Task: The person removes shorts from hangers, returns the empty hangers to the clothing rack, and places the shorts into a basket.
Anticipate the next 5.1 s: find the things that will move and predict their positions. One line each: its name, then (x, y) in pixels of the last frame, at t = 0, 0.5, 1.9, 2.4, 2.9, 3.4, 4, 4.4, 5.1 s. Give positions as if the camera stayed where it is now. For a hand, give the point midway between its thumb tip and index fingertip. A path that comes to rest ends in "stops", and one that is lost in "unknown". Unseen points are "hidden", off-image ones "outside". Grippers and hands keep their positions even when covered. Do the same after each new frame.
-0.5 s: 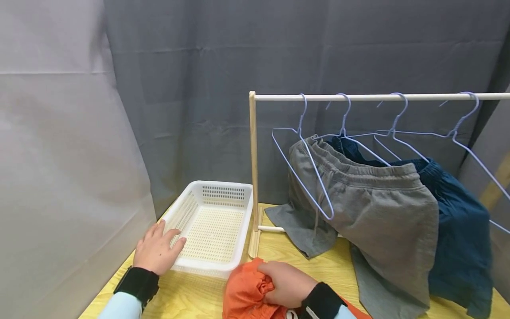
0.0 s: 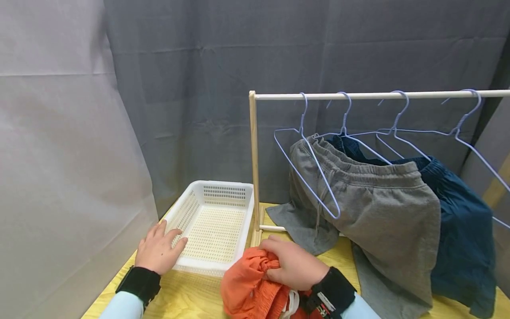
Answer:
orange shorts: (255, 286) (249, 269) (215, 182) (208, 169) (201, 169) (198, 189) (205, 200) (204, 216) (205, 236)
right hand: (268, 262) (265, 244) (241, 164) (237, 158) (230, 157) (224, 176) (229, 189) (227, 202) (223, 226)

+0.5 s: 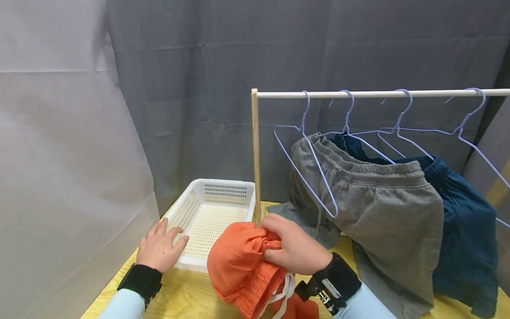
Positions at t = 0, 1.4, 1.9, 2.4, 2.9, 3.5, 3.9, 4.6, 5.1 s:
orange shorts: (251, 268) (217, 180) (210, 167) (203, 167) (199, 187) (206, 198) (206, 214) (207, 234) (204, 239)
right hand: (266, 243) (243, 163) (239, 156) (232, 155) (226, 175) (230, 188) (229, 200) (224, 225) (220, 237)

